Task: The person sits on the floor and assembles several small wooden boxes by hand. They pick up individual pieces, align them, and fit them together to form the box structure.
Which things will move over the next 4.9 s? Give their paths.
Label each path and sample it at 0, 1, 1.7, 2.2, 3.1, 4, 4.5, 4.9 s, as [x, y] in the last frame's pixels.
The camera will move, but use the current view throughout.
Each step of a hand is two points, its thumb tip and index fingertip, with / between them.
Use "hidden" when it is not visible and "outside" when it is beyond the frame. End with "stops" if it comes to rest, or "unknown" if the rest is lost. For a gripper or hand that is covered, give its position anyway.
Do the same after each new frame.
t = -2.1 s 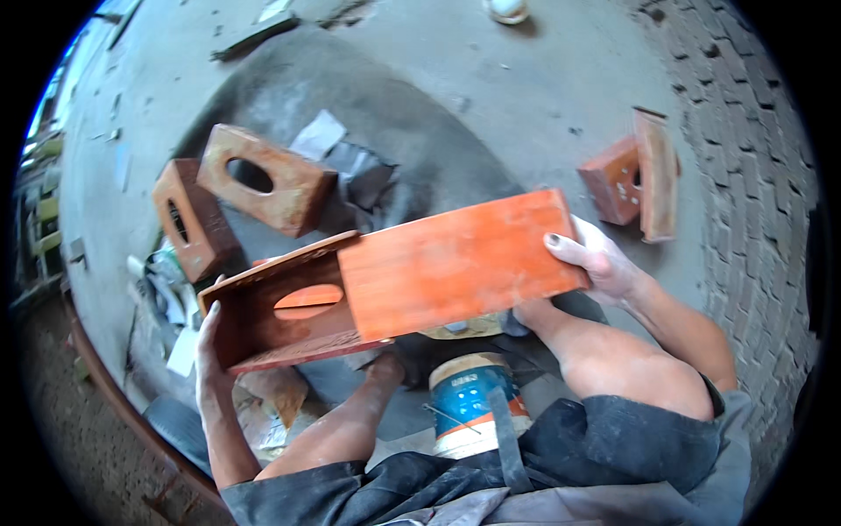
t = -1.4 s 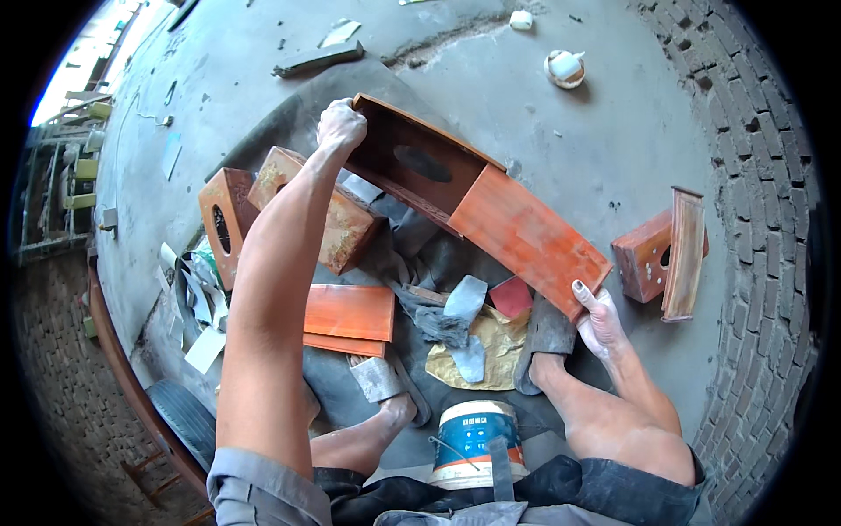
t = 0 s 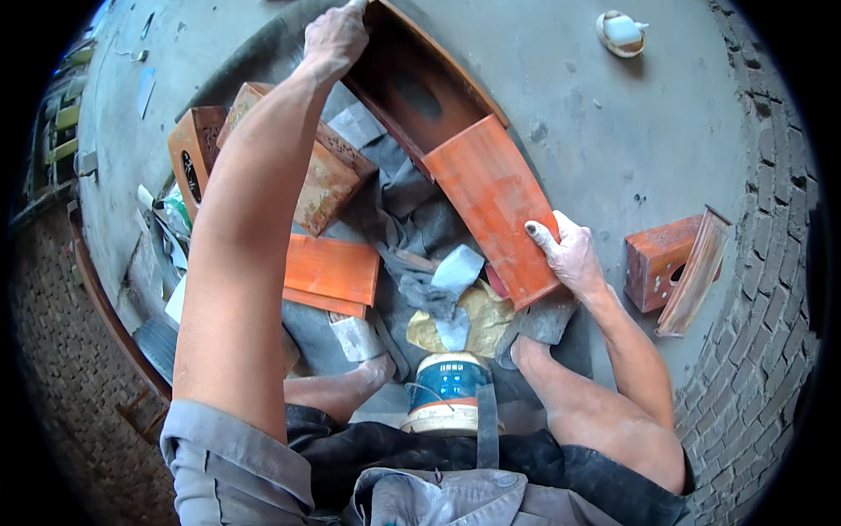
large carved wooden tissue box: [420, 87] [417, 99] [401, 96] stops
bright orange wooden panel: [497, 208] [494, 243] [517, 258] stops
dusty mottled orange wooden panel: [331, 268] [331, 268] [331, 268] [319, 262] [393, 307] [437, 313] [493, 249] [484, 236]
left hand: [366, 30]/[360, 15] [376, 26]/[366, 9] [349, 280]/[335, 261] [377, 293]/[366, 291] [363, 307]/[377, 286] [397, 298]/[413, 297] [376, 162]/[383, 159] [393, 129]/[392, 122]
right hand: [530, 225]/[540, 229] [525, 266]/[536, 260] [496, 266]/[490, 250] [452, 288]/[452, 283] [474, 364]/[449, 332] [494, 309]/[489, 305] [542, 263]/[544, 260] [533, 250]/[537, 246]

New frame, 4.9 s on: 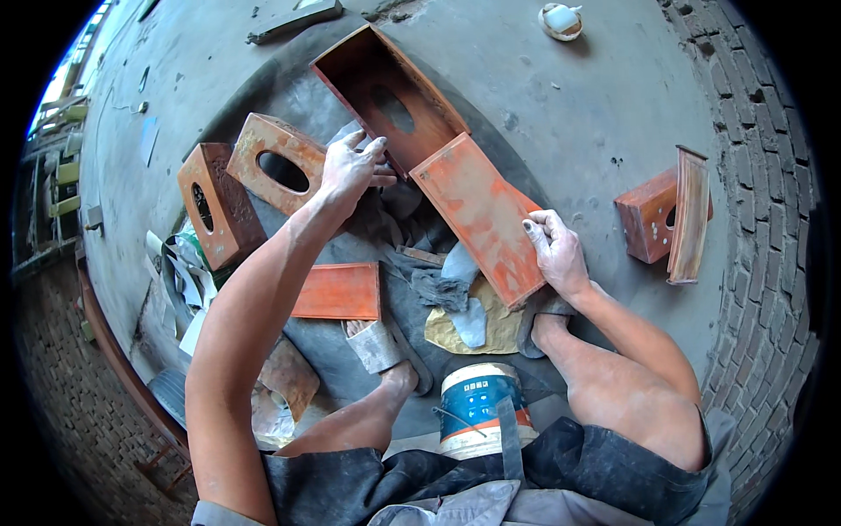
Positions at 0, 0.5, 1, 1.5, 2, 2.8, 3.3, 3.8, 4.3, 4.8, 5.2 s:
dusty mottled orange wooden panel: [480, 218] [474, 217] [472, 216] [468, 263] [466, 271] [462, 293] [467, 287] [502, 245] [471, 294] [466, 298] [464, 298]
stained carved wooden tissue box: [284, 166] [284, 166] [284, 166] [306, 168] [295, 176] [310, 223] [301, 220] [321, 283] [340, 267] [341, 256] [341, 255]
left hand: [382, 137]/[381, 135] [381, 140]/[382, 134] [379, 137]/[382, 139] [327, 150]/[300, 160] [276, 161]/[278, 156] [269, 225]/[292, 217] [329, 250]/[261, 211] [281, 269]/[290, 248] [311, 231]/[325, 220] [325, 218]/[336, 210] [326, 216]/[337, 208]
right hand: [528, 223]/[532, 222] [524, 220]/[527, 218] [523, 220]/[526, 219] [515, 263]/[517, 260] [512, 266]/[513, 265] [505, 285]/[501, 277] [507, 279]/[505, 272] [556, 238]/[548, 217] [518, 284]/[510, 265] [509, 290]/[504, 269] [508, 290]/[505, 268]

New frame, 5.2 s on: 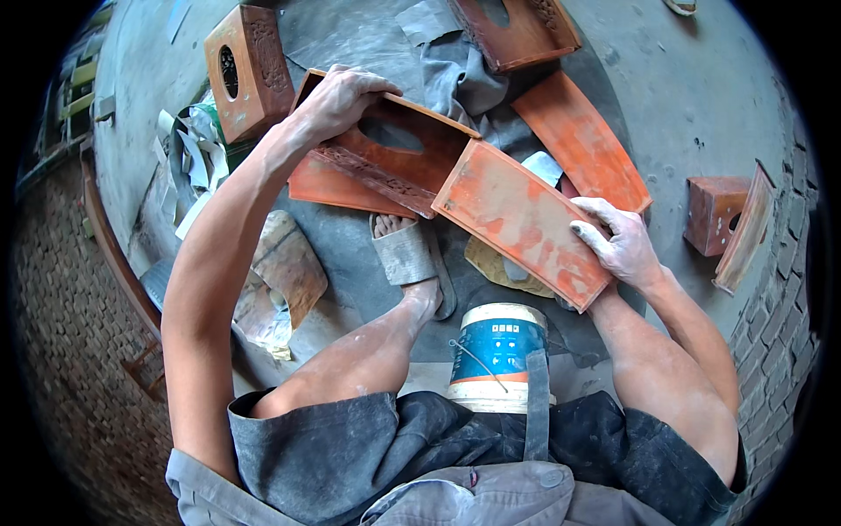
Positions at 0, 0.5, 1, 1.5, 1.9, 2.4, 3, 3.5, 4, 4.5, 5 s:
dusty mottled orange wooden panel: [524, 222] [524, 220] [515, 216] [504, 209] [489, 196] [470, 195] [557, 176] [548, 169] [570, 147] stops
dark red wooden panel: [342, 188] [342, 188] [342, 188] [342, 188] [342, 188] [342, 188] [342, 188] [361, 176] [372, 194] [507, 211] [505, 185]
stained carved wooden tissue box: [384, 145] [385, 146] [385, 145] [383, 144] [381, 145] [385, 138] [389, 76] [373, 67] stops
left hand: [381, 93]/[396, 88] [379, 91]/[396, 87] [379, 92]/[396, 86] [382, 93]/[398, 87] [383, 94]/[398, 89] [378, 96]/[394, 87] [377, 33]/[389, 29] [352, 188]/[350, 205] [373, 224]/[376, 212] [494, 234]/[497, 230] [488, 203]/[496, 209]
right hand: [579, 228]/[578, 203] [575, 231]/[573, 206] [570, 226]/[570, 202] [560, 221]/[561, 197] [545, 212]/[546, 188] [547, 201]/[543, 181] [615, 178]/[617, 176] [594, 205]/[590, 186] [537, 218]/[527, 196] [566, 222]/[563, 221] [573, 200]/[571, 201]

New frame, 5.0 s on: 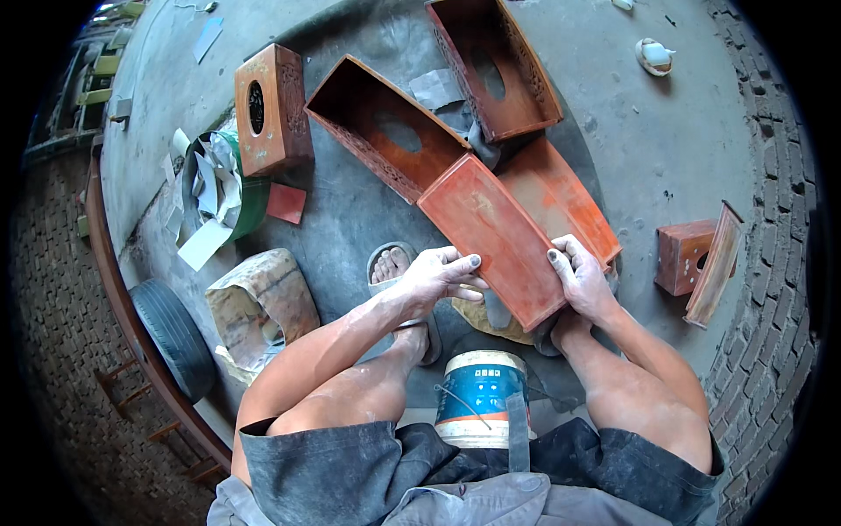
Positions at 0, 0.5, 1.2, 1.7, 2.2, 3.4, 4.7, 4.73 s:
dark red wooden panel: [493, 241] [489, 237] [488, 237] [486, 234] [484, 230] [485, 230] [453, 196] [452, 193]
left hand: [477, 257]/[483, 263] [472, 252]/[478, 258] [469, 251]/[476, 258] [467, 248]/[473, 254] [464, 245]/[472, 250] [465, 246]/[473, 251] [423, 216]/[438, 225] [418, 212]/[433, 222]
right hand: [552, 254]/[549, 255] [546, 251]/[545, 252] [545, 251]/[543, 252] [543, 245]/[542, 248] [542, 241]/[541, 243] [544, 243]/[542, 244] [514, 201]/[513, 204] [512, 198]/[511, 201]

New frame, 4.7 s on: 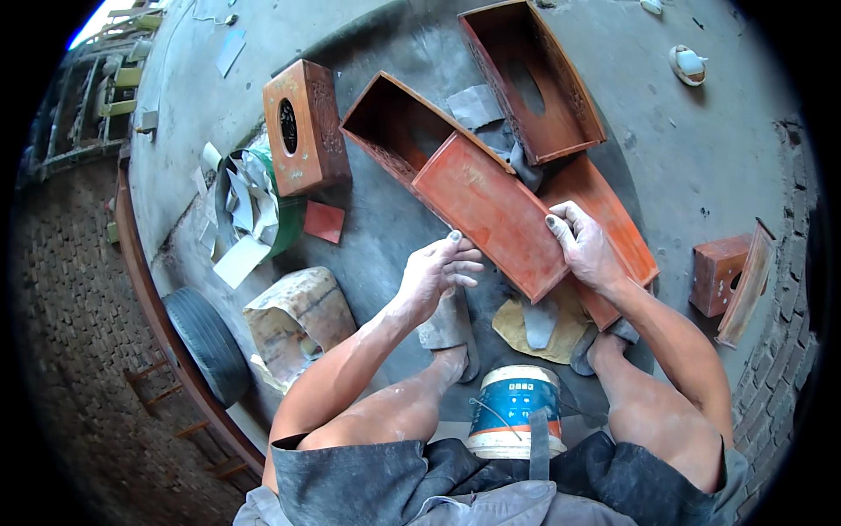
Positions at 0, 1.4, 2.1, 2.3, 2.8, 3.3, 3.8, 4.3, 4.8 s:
dark red wooden panel: [491, 216] [593, 244] [592, 228] [585, 225] [579, 221] [580, 213] [573, 194] [558, 165] [561, 165]
left hand: [457, 234]/[472, 243] [492, 264]/[496, 265] [501, 81]/[496, 96] [502, 79]/[496, 94] [499, 80]/[493, 91] [501, 82]/[494, 90] stops
right hand: [551, 220]/[549, 221] [646, 306]/[641, 289] [638, 291]/[632, 275] [632, 290]/[627, 275] [625, 288]/[621, 270] [626, 280]/[620, 265] [620, 263]/[612, 251] [611, 230]/[602, 217] [613, 234]/[605, 221]

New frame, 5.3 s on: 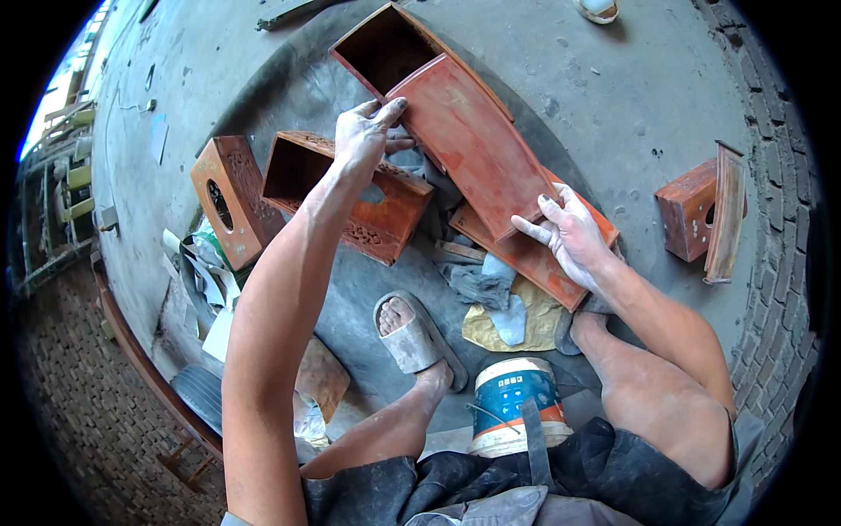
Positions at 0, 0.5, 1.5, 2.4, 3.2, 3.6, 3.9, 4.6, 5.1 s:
large carved wooden tissue box: [418, 82] [418, 84] [420, 84] [420, 88] [422, 89] [444, 71] [487, 75] [505, 123] [510, 130]
dark red wooden panel: [472, 145] [456, 125] [436, 102] [425, 91] [421, 89] [401, 68] [444, 105] [464, 135] [463, 139]
left hand: [403, 97]/[403, 107] [405, 99]/[404, 107] [407, 105]/[362, 89] [404, 106]/[361, 90] [378, 100]/[393, 105] [377, 92]/[394, 97] [425, 108]/[442, 106] [460, 143]/[479, 145] [478, 113]/[485, 137]
right hand: [544, 195]/[536, 183] [530, 171]/[522, 163] [510, 159]/[502, 180] [494, 149]/[483, 163] [518, 112]/[494, 120] [524, 95]/[509, 83] [539, 106]/[545, 51] [530, 215]/[581, 115] [527, 231]/[567, 139]

